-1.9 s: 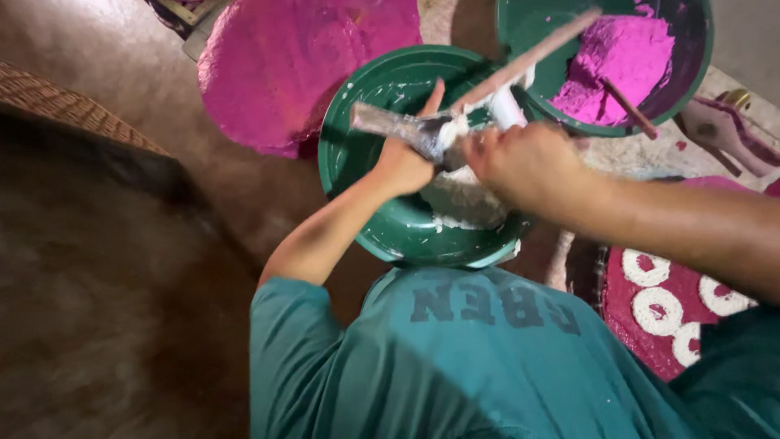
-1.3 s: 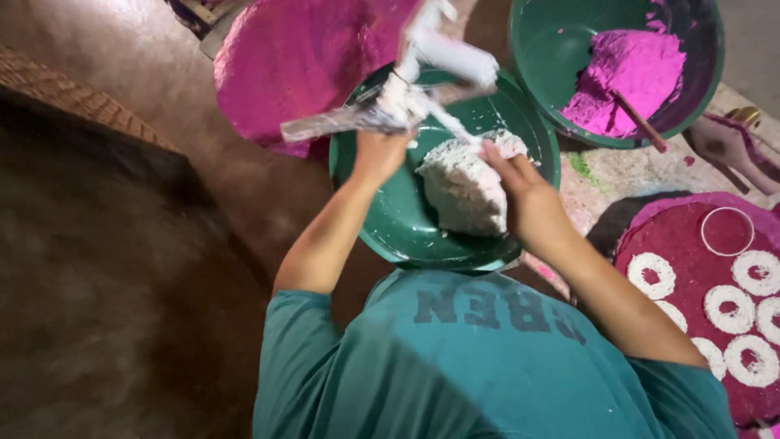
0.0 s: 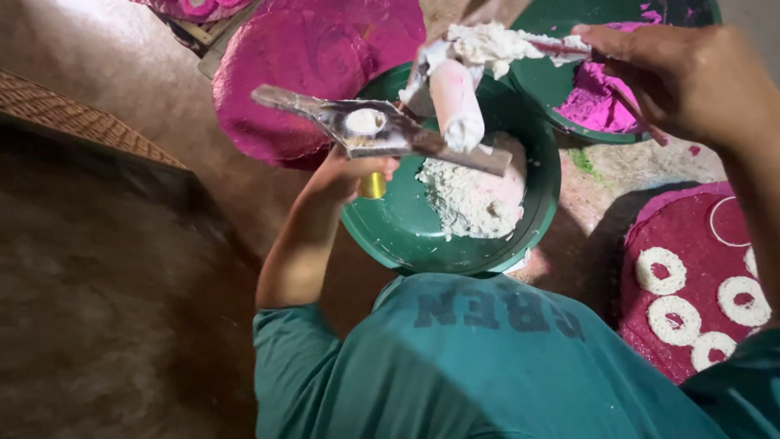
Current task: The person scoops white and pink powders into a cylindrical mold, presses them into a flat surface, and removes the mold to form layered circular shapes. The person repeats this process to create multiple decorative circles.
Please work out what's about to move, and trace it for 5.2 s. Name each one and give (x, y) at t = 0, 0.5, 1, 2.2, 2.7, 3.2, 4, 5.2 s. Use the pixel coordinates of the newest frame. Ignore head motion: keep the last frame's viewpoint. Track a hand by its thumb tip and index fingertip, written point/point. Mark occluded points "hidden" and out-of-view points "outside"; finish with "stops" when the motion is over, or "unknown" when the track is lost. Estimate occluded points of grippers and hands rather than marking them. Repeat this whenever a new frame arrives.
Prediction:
wooden dough press with white residue: (368, 124) (406, 94) (387, 81) (424, 149) (437, 160) (398, 116) (408, 85) (721, 333)
wooden-handled knife with white dough: (567, 49) (497, 94) (489, 114) (513, 167) (461, 171) (460, 173) (475, 156) (517, 169)
left hand: (386, 167)/(393, 147) (443, 120)/(444, 106) (421, 106)/(419, 93) (435, 164)/(433, 129) (449, 160)/(448, 125) (429, 113)/(412, 86) (433, 96)/(429, 81) (729, 370)/(746, 348)
right hand: (620, 77)/(597, 41) (506, 120)/(507, 91) (513, 134)/(505, 107) (570, 182)/(535, 157) (503, 187)/(494, 169) (488, 194)/(475, 164) (504, 183)/(497, 152) (720, 369)/(771, 342)

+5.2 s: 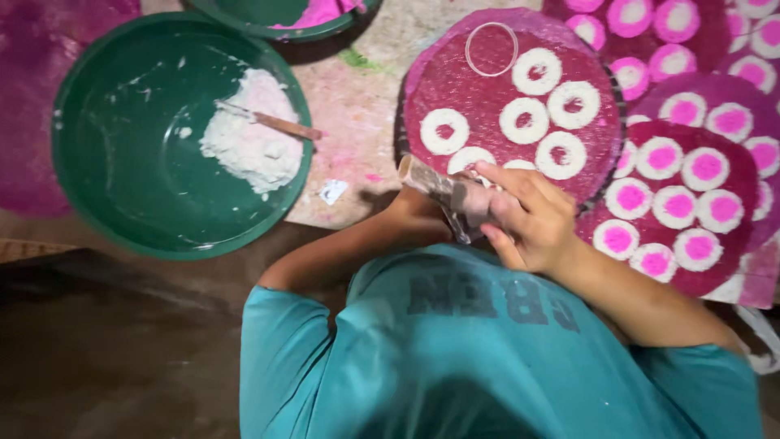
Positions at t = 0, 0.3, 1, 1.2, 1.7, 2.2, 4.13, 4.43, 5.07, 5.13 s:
wooden dough press with white residue: (463, 199) (505, 187) (576, 180) (582, 170) (584, 172) (586, 171) (462, 96) (445, 104) (599, 104) (606, 109)
thin white plastic ring: (491, 49) (491, 49) (491, 49) (491, 49) (424, 133) (453, 143) (439, 136) (439, 136) (443, 144) (445, 146)
round tray with red mesh mat: (512, 116) (507, 129) (470, 131) (478, 137) (479, 129) stops
left hand: (482, 228)/(495, 195) (493, 195)/(490, 186) (397, 152)/(375, 128) (435, 178)/(397, 114) (416, 167)/(402, 122) (447, 172)/(445, 137) unknown
right hand: (480, 229)/(482, 191) (540, 252)/(503, 209) (555, 248)/(554, 211) (564, 236)/(549, 202) (564, 237)/(559, 201) (564, 235)/(556, 203) (496, 107)/(516, 129) (479, 119)/(493, 142) (656, 138)/(601, 152) (661, 149)/(600, 157)

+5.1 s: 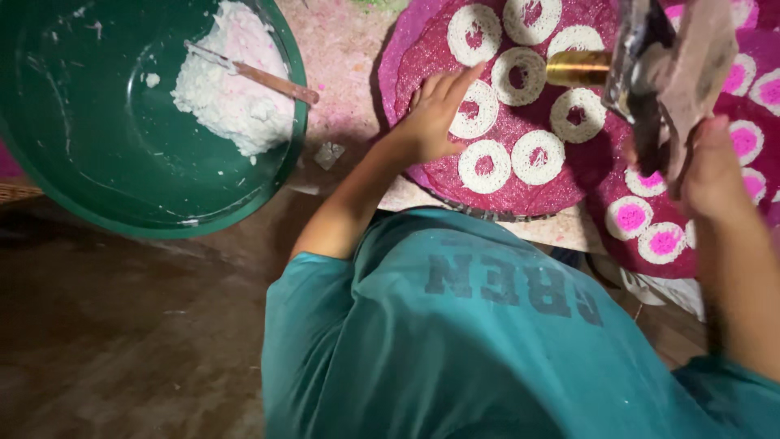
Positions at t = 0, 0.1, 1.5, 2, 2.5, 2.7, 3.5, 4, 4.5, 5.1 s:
wooden dough press with white residue: (658, 76) (665, 81) (439, 34) (429, 31) (426, 47) (496, 31) outside outside (329, 8) (329, 8)
thin white plastic ring: (469, 110) (471, 113) (407, 76) (407, 76) (407, 76) (407, 76) (363, 130) (355, 150) stops
right hand: (721, 122)/(648, 131) (725, 135)/(644, 137) (487, 37)/(508, 87) (468, 39)/(499, 59) (469, 50)/(493, 78) (548, 39)/(562, 74) outside/(524, 6) (374, 4)/(359, 17) (373, 33)/(367, 20) outside

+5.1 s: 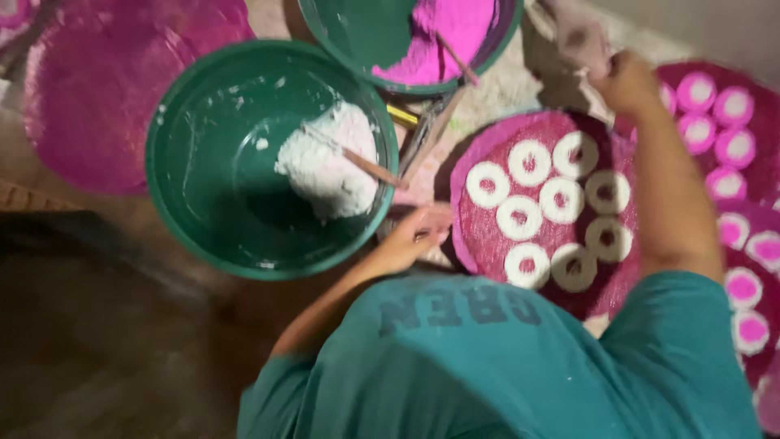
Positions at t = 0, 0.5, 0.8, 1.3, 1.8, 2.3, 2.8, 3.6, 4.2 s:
wooden dough press with pink residue: (580, 39) (552, 176) (543, 164) (531, 167) (572, 192) (565, 185) (431, 326) (169, 58) outside
wooden-handled knife with pink dough: (451, 54) (451, 54) (451, 54) (451, 54) (451, 54) (451, 54) (451, 54) (451, 54) outside
left hand: (442, 233)/(448, 209) (490, 83)/(501, 97) (483, 87)/(488, 108) (482, 89)/(487, 111) (525, 118)/(525, 135) (523, 117)/(537, 125) (424, 333)/(431, 306) (188, 114)/(216, 123) outside
right hand: (585, 78)/(605, 66) (591, 186)/(564, 217) (574, 176)/(570, 209) (563, 178)/(559, 207) (601, 209)/(601, 228) (593, 199)/(586, 217) (473, 335)/(461, 268) outside outside

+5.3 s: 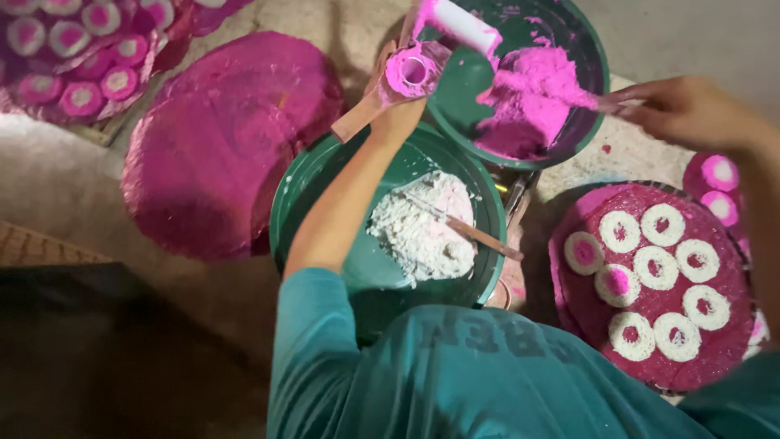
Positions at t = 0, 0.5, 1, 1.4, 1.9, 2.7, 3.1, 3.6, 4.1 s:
wooden dough press with pink residue: (412, 73) (468, 144) (454, 140) (435, 126) (451, 128) (462, 187) (471, 197) (440, 174) (419, 166)
wooden-handled knife with pink dough: (585, 100) (537, 137) (468, 110) (494, 134) (494, 144) (515, 196) (604, 211) (540, 169) (533, 181)
left hand: (432, 73)/(420, 56) (483, 163)/(468, 131) (474, 146)/(457, 123) (455, 133)/(443, 110) (440, 115)/(448, 78) (479, 199)/(469, 160) (489, 206)/(493, 158) (464, 182)/(466, 132) (443, 171)/(434, 143)
right hand: (627, 118)/(612, 105) (573, 158)/(549, 144) (543, 182)/(528, 125) (555, 204)/(541, 155) (537, 189)/(529, 157) (576, 226)/(559, 203) (543, 224)/(542, 207) (602, 212)/(598, 186) (586, 227)/(560, 185)

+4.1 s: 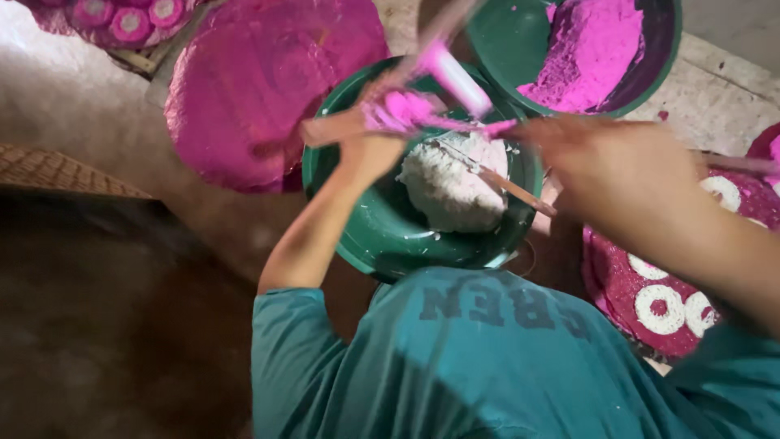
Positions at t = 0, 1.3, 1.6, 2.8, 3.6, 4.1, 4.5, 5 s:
wooden dough press with pink residue: (396, 112) (511, 126) (528, 191) outside (759, 300) (709, 268) (724, 273) (741, 298)
wooden-handled knife with pink dough: (500, 129) (641, 102) (641, 102) hidden hidden hidden hidden hidden
round tray with red mesh mat: (680, 256) (680, 256) (680, 256) (693, 270) (775, 290) stops
left hand: (420, 118)/(414, 88) (475, 170)/(484, 176) (533, 227)/(545, 175) (574, 279)/(565, 245) (666, 220)/(707, 214) (612, 185)/(648, 197) (627, 187)/(670, 185) (664, 206)/(687, 222)
right hand: (537, 177)/(514, 130) (567, 128)/(640, 20) (718, 177)/(754, 50) outside outside/(745, 337) (756, 297)/(767, 345) outside/(721, 326) outside/(763, 370)

